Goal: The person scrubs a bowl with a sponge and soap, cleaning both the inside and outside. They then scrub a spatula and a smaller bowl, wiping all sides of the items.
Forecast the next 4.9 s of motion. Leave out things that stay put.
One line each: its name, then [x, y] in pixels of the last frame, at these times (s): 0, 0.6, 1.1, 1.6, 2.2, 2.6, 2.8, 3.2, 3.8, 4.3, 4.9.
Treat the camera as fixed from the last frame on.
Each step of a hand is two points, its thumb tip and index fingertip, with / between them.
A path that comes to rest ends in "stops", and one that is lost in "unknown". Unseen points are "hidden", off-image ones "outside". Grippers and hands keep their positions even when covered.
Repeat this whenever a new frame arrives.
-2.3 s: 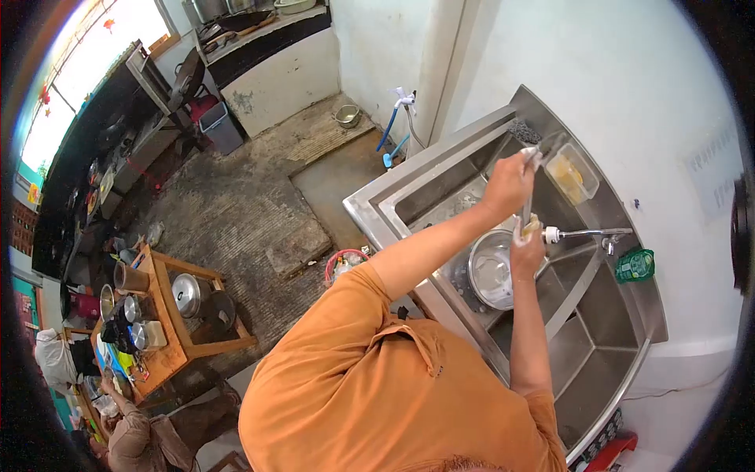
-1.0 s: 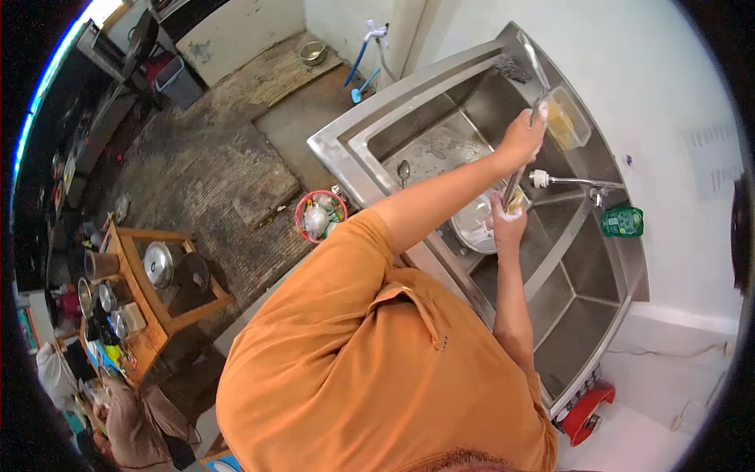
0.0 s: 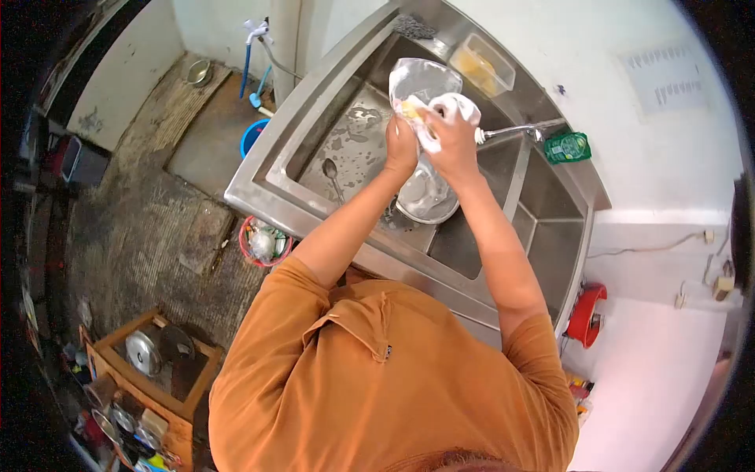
long metal spatula: [422, 92] [419, 109] [424, 104] [410, 109] [372, 128] [365, 188] hidden hidden hidden [374, 178] [374, 178]
soapy yellow sponge: [413, 111] [423, 100] [470, 100] [444, 126] [370, 95] [378, 98] [376, 93] [370, 92] [413, 105] [445, 117] [416, 117]
metal spoon: [333, 177] [333, 177] [333, 177] [333, 177] [333, 177] [333, 177] [333, 177] [354, 158] [385, 131] [412, 110] [413, 131]
left hand: [393, 103]/[418, 111] [415, 123]/[423, 138] [394, 96]/[407, 125] [381, 92]/[388, 97] [372, 88]/[372, 97] [380, 98]/[374, 103] [381, 99]/[374, 103] [375, 99]/[369, 105] [373, 99]/[367, 102] [401, 128]/[406, 124] [408, 125]/[414, 133]
right hand: [426, 123]/[427, 104] [428, 97]/[421, 84] [444, 93]/[451, 93] [424, 120]/[423, 122] [372, 173]/[367, 166] [371, 196]/[367, 190] [358, 195]/[350, 184] [325, 171]/[329, 160] [361, 119]/[363, 115] [448, 105]/[451, 101] [428, 126]/[425, 113]

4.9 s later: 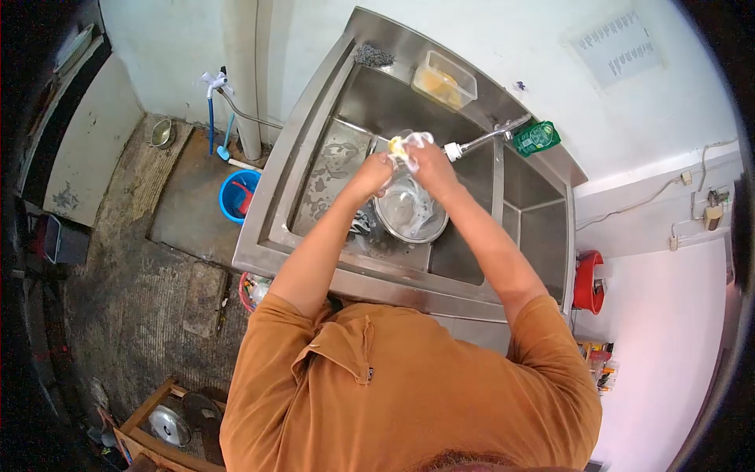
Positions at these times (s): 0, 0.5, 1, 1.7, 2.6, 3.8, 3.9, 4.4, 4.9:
soapy yellow sponge: [399, 149] [426, 137] [424, 138] [400, 172] [404, 200] [463, 202] [458, 189] [440, 171] [456, 175]
metal spoon: [393, 159] [412, 144] [423, 132] [401, 151] [411, 169] [438, 159] [435, 156] [447, 180] [461, 186]
left hand: [393, 158]/[399, 165] [402, 156]/[406, 164] [407, 158]/[408, 170] [380, 152]/[379, 155] [384, 154]/[384, 153] [416, 166]/[418, 167] [415, 164]/[419, 165] [426, 179]/[428, 183] [427, 184]/[430, 187]
right hand: [412, 155]/[406, 143] [428, 127]/[425, 120] [417, 129]/[413, 129] [394, 180]/[390, 174] [399, 211]/[400, 205] [456, 207]/[467, 195] [454, 195]/[463, 183] [438, 186]/[438, 173] [443, 190]/[446, 179]

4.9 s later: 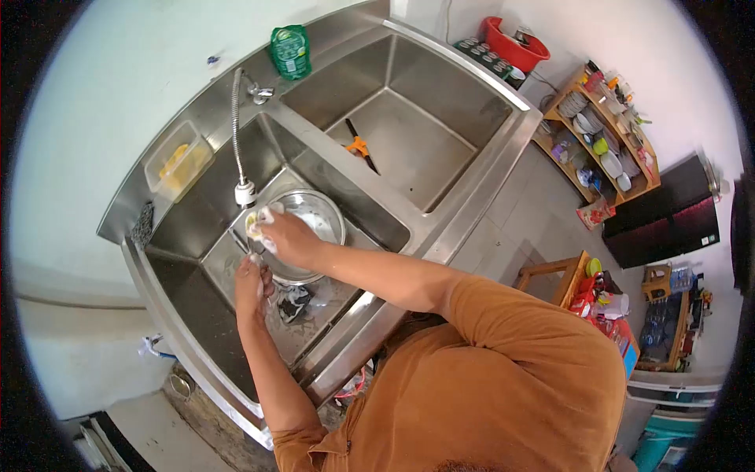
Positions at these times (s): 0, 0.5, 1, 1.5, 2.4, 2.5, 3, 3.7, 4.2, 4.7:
soapy yellow sponge: [256, 223] [255, 226] [251, 233] [260, 230] [262, 284] [260, 288] [264, 300] [295, 267] hidden hidden
metal spoon: [256, 248] [258, 252] [264, 250] [271, 236] [241, 261] [238, 265] [227, 275] [223, 295] [242, 297] [248, 307]
left hand: [256, 260]/[261, 259] [257, 265]/[259, 266] [266, 257]/[275, 259] [270, 256]/[276, 259] [228, 266]/[232, 267] [225, 268]/[231, 269] [215, 270]/[218, 267] [216, 285]/[216, 285] [236, 310]/[233, 306] [250, 317]/[248, 312]
right hand: [266, 249]/[256, 239] [264, 249]/[255, 241] [259, 230]/[259, 224] [264, 235]/[262, 236] [254, 279]/[251, 255] [252, 280]/[249, 258] [252, 290]/[252, 282] [301, 283]/[294, 270] [320, 278]/[310, 268] [316, 266]/[311, 265]

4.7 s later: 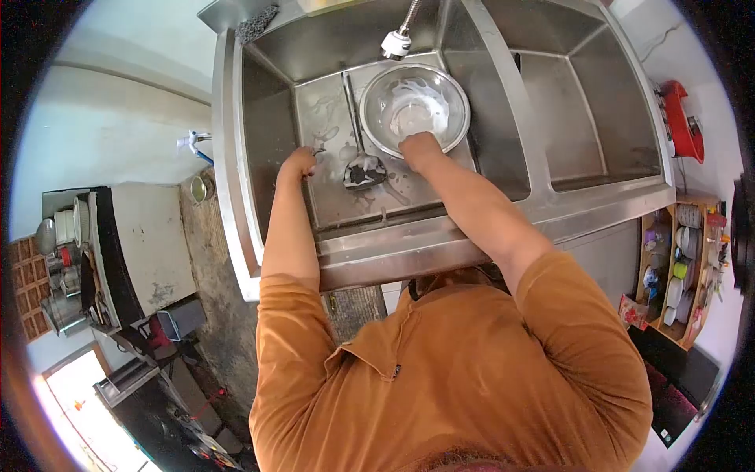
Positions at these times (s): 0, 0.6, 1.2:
metal spoon: [317, 151] [319, 149] [309, 120]
stainless steel bowl: [414, 111] [397, 117] [380, 121]
left hand: [313, 162]/[314, 156] [314, 168]/[312, 167] [313, 127]/[303, 121]
right hand: [415, 155]/[409, 151] [429, 96]/[420, 89] [425, 102]/[410, 90]

